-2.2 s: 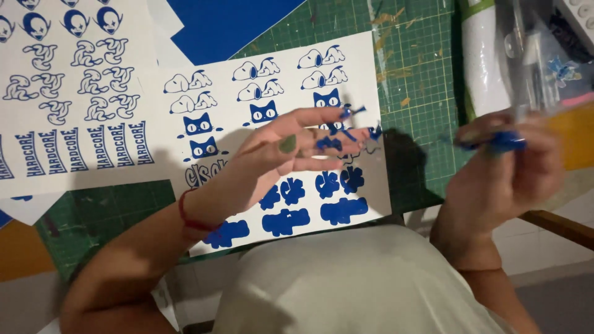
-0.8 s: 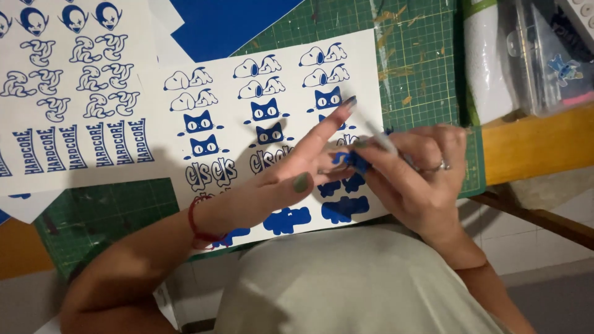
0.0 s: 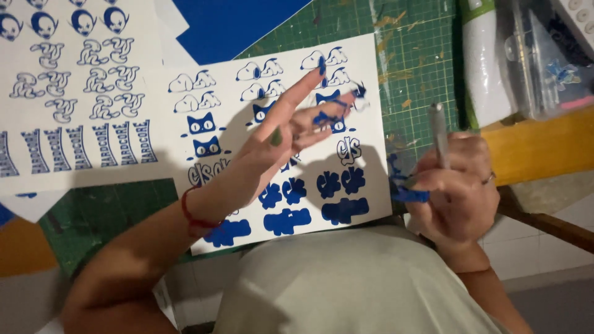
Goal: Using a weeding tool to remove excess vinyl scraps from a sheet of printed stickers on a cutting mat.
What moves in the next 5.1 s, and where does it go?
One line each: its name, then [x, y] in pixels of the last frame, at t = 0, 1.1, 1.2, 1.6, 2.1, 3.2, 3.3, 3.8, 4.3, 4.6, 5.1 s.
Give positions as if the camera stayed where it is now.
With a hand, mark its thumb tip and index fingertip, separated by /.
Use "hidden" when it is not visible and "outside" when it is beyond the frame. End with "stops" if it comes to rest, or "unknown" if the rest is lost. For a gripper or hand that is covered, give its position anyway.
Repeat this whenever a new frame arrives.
silver craft knife: [443, 158] [413, 143] [394, 136] [383, 140] [419, 133] [378, 139] [379, 139] [415, 145] [394, 128] [408, 168] [401, 144]
wad of blue vinyl scraps: [405, 188] [381, 171] [368, 166] [358, 165] [383, 157] [361, 170] [362, 171] [387, 175] [375, 170] [381, 185] [375, 170]
left hand: [283, 144]/[319, 80] [301, 166]/[336, 100] [291, 170]/[337, 97] [288, 168]/[348, 110] [309, 186]/[325, 92] [347, 220]/[378, 200] [347, 224]/[377, 200] [293, 161]/[349, 115] [328, 208]/[369, 165] [301, 178]/[378, 176] [297, 159]/[358, 156]
right hand: [411, 187]/[412, 187] [381, 167]/[391, 162] [368, 163]/[378, 154] [364, 159]/[369, 152] [383, 155]/[394, 149] [355, 163]/[359, 153] [355, 176]/[364, 157] [386, 169]/[394, 168] [372, 165]/[374, 145] [380, 178]/[386, 179] [373, 162]/[380, 155]

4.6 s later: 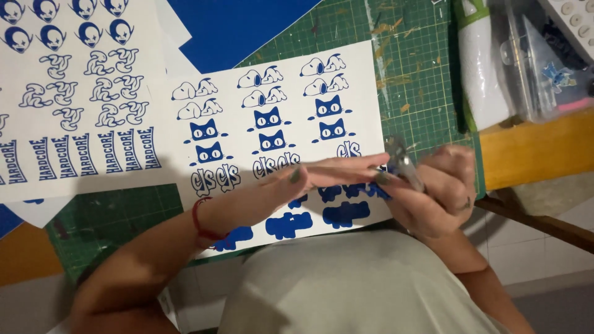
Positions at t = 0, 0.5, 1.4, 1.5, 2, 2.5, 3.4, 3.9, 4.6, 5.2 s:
silver craft knife: [408, 172] [402, 147] [511, 154] [511, 178] [458, 202] [431, 213] [430, 204] stops
wad of blue vinyl scraps: [381, 188] [376, 173] [285, 133] [298, 135] hidden hidden hidden hidden hidden hidden
left hand: [303, 180]/[379, 180] [298, 162]/[359, 159] [299, 139]/[302, 134] [305, 140]/[308, 133] [331, 162]/[325, 158] [329, 180]/[336, 185] [355, 183]/[352, 185] [354, 189]/[352, 194] stops
right hand: [381, 181]/[387, 182] [374, 165]/[380, 159] [535, 151]/[540, 161] [535, 150]/[536, 188] [487, 199]/[463, 215] [445, 215]/[428, 219] [428, 196]/[420, 204] [424, 194]/[416, 204] stops

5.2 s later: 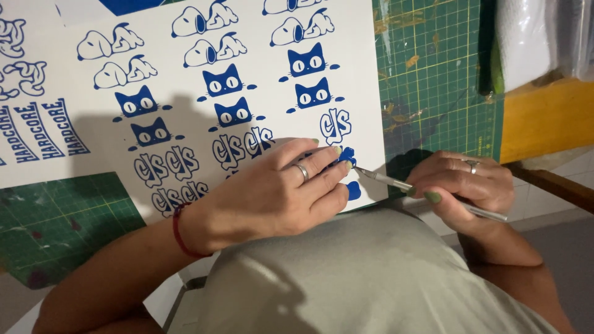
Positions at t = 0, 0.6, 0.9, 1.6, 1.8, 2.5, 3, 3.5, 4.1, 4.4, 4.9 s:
silver craft knife: [430, 194] [431, 196] [431, 194] [428, 197] [429, 197] [418, 193] [417, 193] [423, 187] [422, 196] [413, 209] [433, 194]
left hand: [339, 177]/[336, 186] [344, 182]/[343, 184] [341, 178]/[339, 184] [339, 186]/[340, 187] [340, 187]/[335, 187] [327, 161]/[337, 169] [341, 171]/[352, 169] [336, 180]/[352, 160] [339, 181]/[351, 172] [329, 172]/[347, 176] [321, 179]/[328, 169]
right hand: [425, 187]/[413, 189] [428, 188]/[414, 193] [430, 186]/[414, 192] [420, 193]/[407, 195] [426, 189]/[412, 195] [410, 193]/[401, 191] [411, 197]/[399, 190] [419, 190]/[406, 183] [418, 202]/[408, 196] [409, 223]/[396, 209] [440, 194]/[423, 194]

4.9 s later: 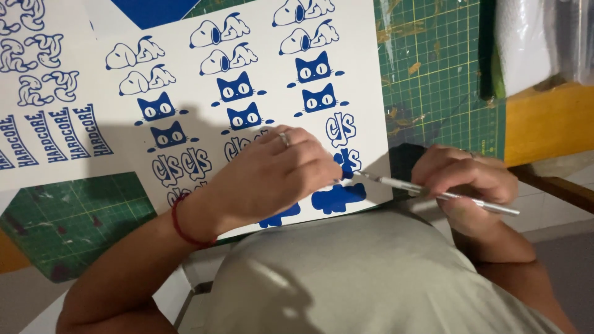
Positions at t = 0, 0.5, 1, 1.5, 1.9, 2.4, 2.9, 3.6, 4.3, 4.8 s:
silver craft knife: [436, 193] [423, 183] [418, 182] [421, 183] [433, 187] [429, 188] [427, 187] [423, 192] [420, 190] [415, 189]
wad of blue vinyl scraps: hidden hidden hidden hidden [328, 176] [328, 170] [318, 171] [306, 176] [320, 171] [327, 181]
left hand: [327, 179]/[334, 169] [326, 157]/[321, 162] [328, 166]/[334, 158] [328, 167]/[342, 152] [333, 173]/[342, 159] [341, 164]/[339, 162] [328, 177]/[335, 165] [328, 177]/[316, 166] [324, 173]/[336, 158] [323, 172]/[326, 173]
right hand: [443, 193]/[427, 194] [417, 170]/[408, 178] [410, 171]/[402, 179] [412, 172]/[404, 179] [431, 173]/[421, 184] [422, 174]/[413, 185] [419, 172]/[410, 185] [412, 177]/[411, 190] [409, 176]/[406, 186] [402, 179]/[398, 186]

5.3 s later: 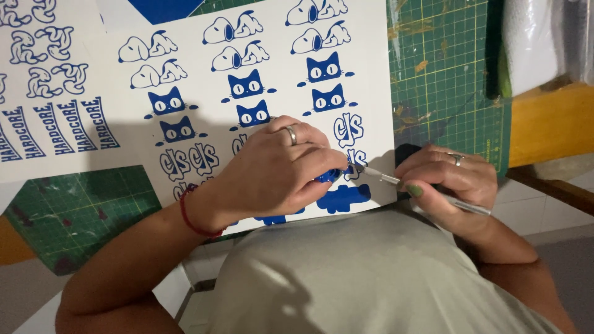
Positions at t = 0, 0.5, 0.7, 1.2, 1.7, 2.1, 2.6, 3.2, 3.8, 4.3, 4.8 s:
silver craft knife: [420, 188] [433, 192] [437, 191] [424, 203] [415, 195] [412, 188] [411, 185] [408, 187] [412, 191] [409, 188] [404, 190]
wad of blue vinyl scraps: [328, 176] [326, 186] [327, 187] [322, 185] [323, 157] [318, 145] hidden hidden hidden hidden [289, 170]
left hand: [327, 177]/[341, 165] [334, 192]/[349, 174] [334, 195]/[354, 175] [331, 175]/[339, 173] [329, 163]/[333, 146] [319, 149]/[325, 139] [306, 155]/[323, 150] [313, 152]/[325, 151] [322, 145]/[319, 154] [315, 156]/[311, 167] [302, 183]/[299, 163]
right hand: [407, 181]/[403, 186] [428, 182]/[420, 189] [436, 180]/[427, 188] [417, 211]/[416, 204] [406, 179]/[403, 193] [407, 173]/[401, 185] [404, 170]/[397, 182] [401, 173]/[397, 185] [404, 175]/[399, 186] [402, 173]/[398, 188] [391, 179]/[390, 186]

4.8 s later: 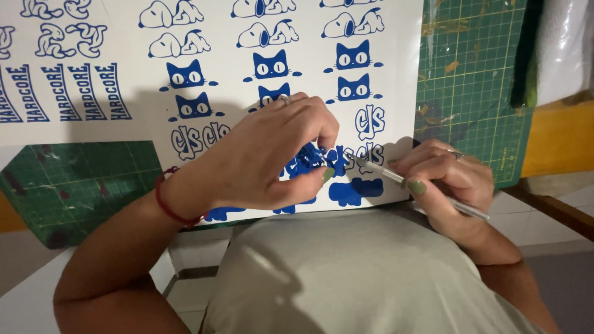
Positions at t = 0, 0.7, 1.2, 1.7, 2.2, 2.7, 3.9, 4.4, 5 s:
silver craft knife: [421, 188] [421, 185] [417, 182] [417, 178] [424, 181] [425, 185] [415, 182] [415, 181] [411, 181]
wad of blue vinyl scraps: [311, 156] [314, 143] [329, 145] [326, 149] [323, 153] [319, 156] [313, 157] [312, 163] [312, 163]
left hand: [322, 171]/[323, 150] [321, 146]/[327, 133] [333, 148]/[335, 132] [338, 146]/[340, 130] [333, 147]/[333, 146] [327, 163]/[334, 151] [326, 155]/[326, 149] [322, 157]/[324, 155] [322, 162]/[325, 159]
right hand: [410, 177]/[407, 184] [422, 167]/[411, 183] [414, 165]/[404, 179] [415, 161]/[406, 178] [430, 164]/[417, 181] [426, 167]/[414, 186] [409, 162]/[402, 181] [410, 162]/[401, 179] [405, 165]/[397, 180]

